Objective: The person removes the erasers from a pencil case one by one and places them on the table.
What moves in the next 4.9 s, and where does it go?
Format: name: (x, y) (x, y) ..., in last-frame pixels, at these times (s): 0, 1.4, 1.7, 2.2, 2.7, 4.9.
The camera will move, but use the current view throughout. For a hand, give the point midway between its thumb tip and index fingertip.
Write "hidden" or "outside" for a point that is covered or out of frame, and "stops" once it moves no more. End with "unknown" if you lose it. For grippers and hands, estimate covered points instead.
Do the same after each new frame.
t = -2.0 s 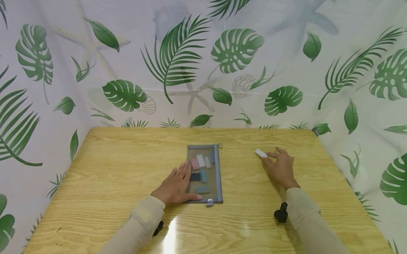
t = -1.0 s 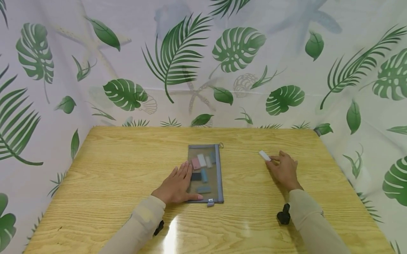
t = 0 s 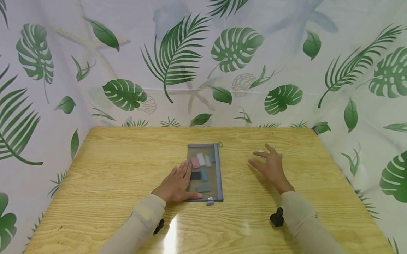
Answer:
right hand: (254, 154) (226, 172) (224, 175) (222, 179) (219, 182) (215, 183)

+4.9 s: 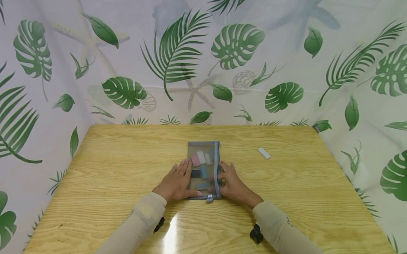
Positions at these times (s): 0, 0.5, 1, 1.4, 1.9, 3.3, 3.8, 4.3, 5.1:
gray-green eraser: (202, 186) (203, 186) (205, 185) (206, 185) (210, 184) (227, 172) (234, 165) (241, 159) (245, 153)
right hand: (215, 181) (215, 182) (219, 181) (219, 181) (222, 179) (236, 170) (242, 164) (248, 158) (252, 153)

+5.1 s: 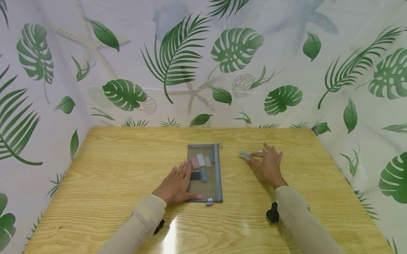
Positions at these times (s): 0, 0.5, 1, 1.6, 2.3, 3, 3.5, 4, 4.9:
right hand: (252, 156) (253, 155) (254, 156) (254, 157) (254, 156) (243, 153) (232, 155) (226, 157) (223, 157)

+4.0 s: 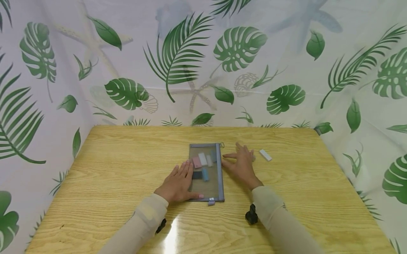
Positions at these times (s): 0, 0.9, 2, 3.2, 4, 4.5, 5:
blue-gray eraser: (214, 159) (214, 159) (214, 159) (214, 158) (216, 157) (221, 155) (228, 155)
right hand: (227, 157) (225, 157) (222, 156) (223, 155) (225, 154) (228, 154) (235, 155)

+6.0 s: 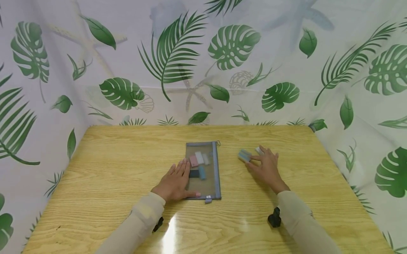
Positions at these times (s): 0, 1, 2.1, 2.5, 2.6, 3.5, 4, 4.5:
right hand: (250, 158) (253, 160) (253, 161) (253, 160) (253, 160) (237, 156) (227, 157) (222, 158)

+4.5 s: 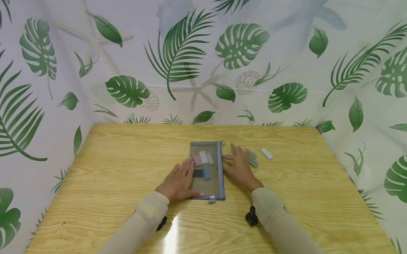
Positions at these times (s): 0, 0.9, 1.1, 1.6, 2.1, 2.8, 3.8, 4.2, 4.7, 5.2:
small light gray eraser: (210, 159) (210, 159) (210, 159) (210, 158) (210, 158) (210, 158) (211, 157) (212, 157) (214, 156) (224, 157)

